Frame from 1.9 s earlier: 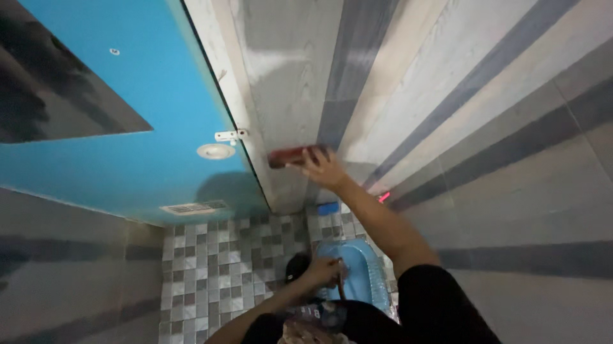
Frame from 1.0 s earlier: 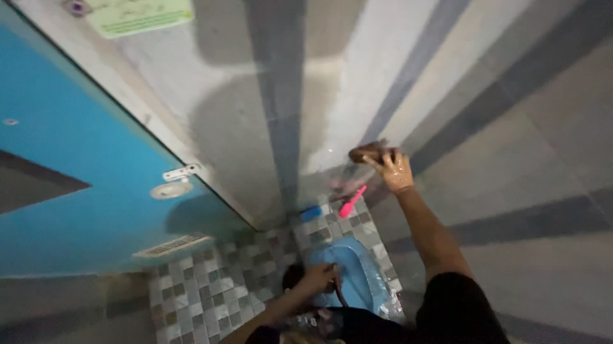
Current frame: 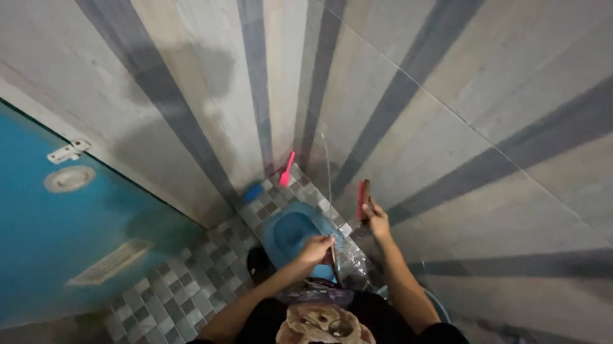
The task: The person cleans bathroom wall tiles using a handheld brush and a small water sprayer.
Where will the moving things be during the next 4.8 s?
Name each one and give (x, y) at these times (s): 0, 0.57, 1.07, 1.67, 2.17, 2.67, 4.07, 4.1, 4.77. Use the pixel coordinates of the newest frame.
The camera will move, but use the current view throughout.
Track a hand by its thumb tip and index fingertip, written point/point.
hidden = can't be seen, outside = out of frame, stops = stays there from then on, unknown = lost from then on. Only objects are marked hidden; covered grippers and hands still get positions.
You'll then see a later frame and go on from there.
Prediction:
wooden scrub brush with red bristles: (364, 200) (373, 212) (388, 169) (572, 43) (451, 70) hidden (373, 166) (378, 171) (448, 210)
thin water sprayer hose: (336, 270) (345, 292) (339, 271) (369, 254) (355, 251) (328, 220) (336, 268) (340, 272) (379, 306)
left hand: (333, 237)/(336, 244) (334, 248)/(338, 256) (328, 219)/(331, 223) (360, 182)/(369, 182) (346, 183)/(352, 184) (311, 170)/(318, 170) (324, 226)/(325, 231) (327, 228)/(328, 234) (371, 259)/(370, 264)
right hand: (362, 200)/(366, 192) (373, 215)/(377, 205) (382, 181)/(398, 165) (552, 89)/(576, 45) (455, 97)/(447, 68) unknown

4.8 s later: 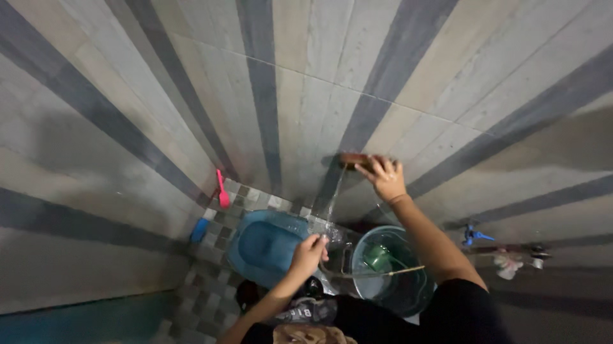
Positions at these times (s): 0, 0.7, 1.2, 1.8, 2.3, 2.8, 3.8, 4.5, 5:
wooden scrub brush with red bristles: (364, 162) (326, 84) (291, 150) (335, 164) (373, 180) (359, 199) (376, 186) (431, 168) (415, 179)
thin water sprayer hose: (350, 276) (338, 262) (324, 268) (336, 265) (357, 259) (353, 264) (360, 257) (358, 263) (355, 262)
left hand: (324, 240)/(326, 244) (302, 229)/(306, 230) (284, 233)/(288, 237) (303, 237)/(304, 242) (327, 240)/(329, 242) (323, 242)/(325, 244) (332, 241)/(333, 242) (329, 245)/(332, 244) (325, 243)/(327, 243)
right hand: (372, 175)/(358, 164) (339, 105)/(327, 89) (298, 160)/(285, 153) (346, 175)/(333, 165) (360, 191)/(379, 180) (369, 193)/(357, 190) (386, 179)/(376, 173) (428, 163)/(436, 167) (399, 174)/(424, 186)

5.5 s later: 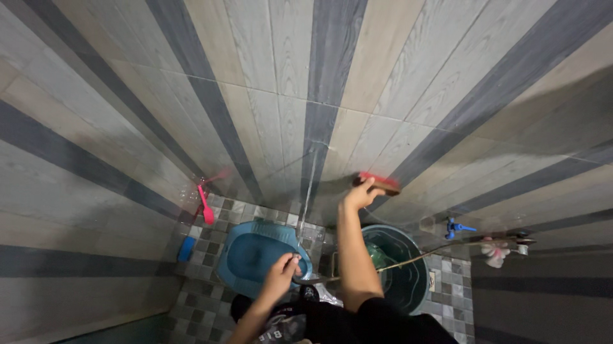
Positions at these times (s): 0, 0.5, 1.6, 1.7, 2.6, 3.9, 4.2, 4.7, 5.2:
wooden scrub brush with red bristles: (378, 183) (382, 114) (277, 66) (239, 58) (244, 171) (295, 210) (294, 222) (306, 236) (302, 244)
thin water sprayer hose: (328, 279) (327, 259) (303, 263) (294, 257) (287, 296) (332, 285) (326, 287) (320, 302) (299, 303)
left hand: (296, 260)/(300, 258) (291, 241)/(296, 235) (265, 232)/(271, 228) (253, 231)/(261, 227) (262, 263)/(268, 275) (300, 261)/(303, 269) (288, 260)/(292, 270) (289, 268)/(292, 276) (265, 268)/(270, 276)
right hand: (374, 176)/(384, 186) (361, 135)/(391, 120) (288, 97)/(275, 73) (259, 92)/(237, 65) (250, 181)/(240, 172) (299, 203)/(291, 209) (296, 214)/(289, 220) (309, 226)/(299, 239) (308, 233)/(293, 242)

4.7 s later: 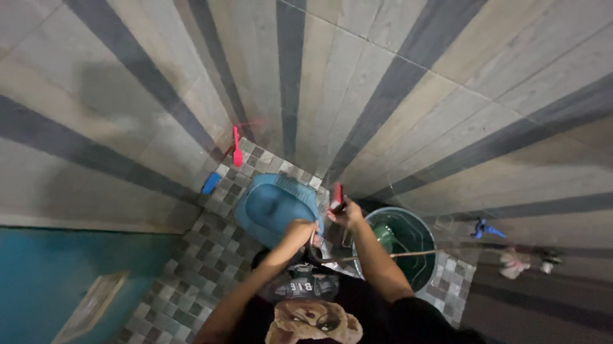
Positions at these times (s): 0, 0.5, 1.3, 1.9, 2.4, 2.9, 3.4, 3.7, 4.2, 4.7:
wooden scrub brush with red bristles: (338, 198) (333, 203) (398, 31) (315, 49) (276, 67) (278, 80) (298, 94) (324, 81) (355, 67) (354, 64)
thin water sprayer hose: (340, 260) (319, 255) (316, 231) (318, 217) (290, 209) (278, 216) (272, 225) (278, 224) (289, 221) (292, 217)
left hand: (318, 222)/(319, 230) (295, 216)/(297, 225) (289, 188)/(294, 193) (283, 174)/(289, 173) (247, 179)/(252, 175) (236, 190)/(240, 185) (232, 197)/(235, 191) (244, 192)/(247, 185) (257, 182)/(260, 175) (258, 178)/(263, 175)
right hand: (344, 189)/(329, 199) (342, 195)/(325, 200) (389, 67)/(395, 36) (326, 76)/(309, 55) (288, 83)/(270, 69) (289, 91)/(271, 79) (308, 112)/(295, 94) (328, 106)/(322, 80) (352, 92)/(355, 65) (350, 89)/(354, 64)

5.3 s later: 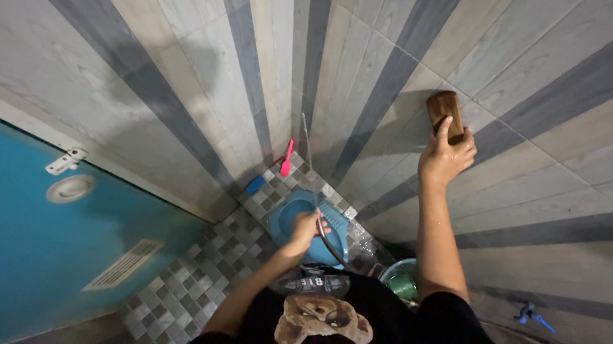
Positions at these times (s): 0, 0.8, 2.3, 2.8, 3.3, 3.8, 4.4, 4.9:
wooden scrub brush with red bristles: (446, 117) (410, 139) (407, 133) (392, 185) (381, 185) (380, 195) (481, 130) (497, 89)
thin water sprayer hose: (341, 261) (342, 266) (381, 254) (377, 272) (373, 290) (383, 290) (415, 279) (418, 255)
left hand: (319, 209)/(323, 216) (329, 217)/(333, 221) (362, 218)/(364, 214) (363, 234)/(360, 236) (362, 247)/(358, 252) (363, 242)/(361, 241) (398, 213)/(400, 206) (413, 187)/(419, 177)
right hand: (437, 138)/(448, 117) (410, 158)/(410, 137) (413, 157)/(407, 133) (402, 182)/(393, 183) (393, 181)/(379, 182) (385, 193)/(375, 194) (469, 151)/(492, 130) outside

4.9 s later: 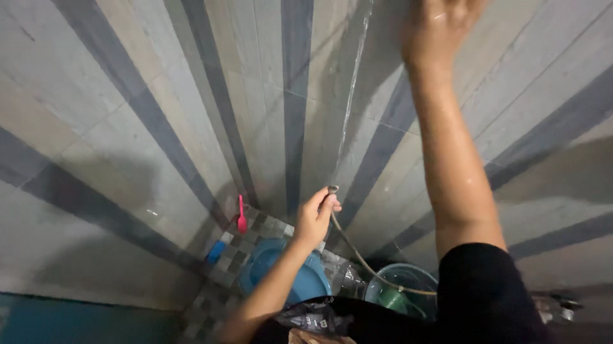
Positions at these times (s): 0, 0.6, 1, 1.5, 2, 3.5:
wooden scrub brush with red bristles: (363, 102) (353, 53) (338, 133) (333, 164) (329, 176) (325, 153)
thin water sprayer hose: (359, 256) (353, 242) (341, 265) (340, 281) (344, 290) (339, 267)
left hand: (334, 198)/(335, 188) (327, 200)/(331, 194) (321, 221)/(324, 220) (316, 241)/(319, 244) (316, 245)/(317, 255) (314, 231)/(317, 235)
right hand: (422, 8)/outside (367, 82)/(354, 55) (348, 150)/(336, 134) (342, 178)/(330, 165) (338, 190)/(326, 179) (335, 170)/(322, 156)

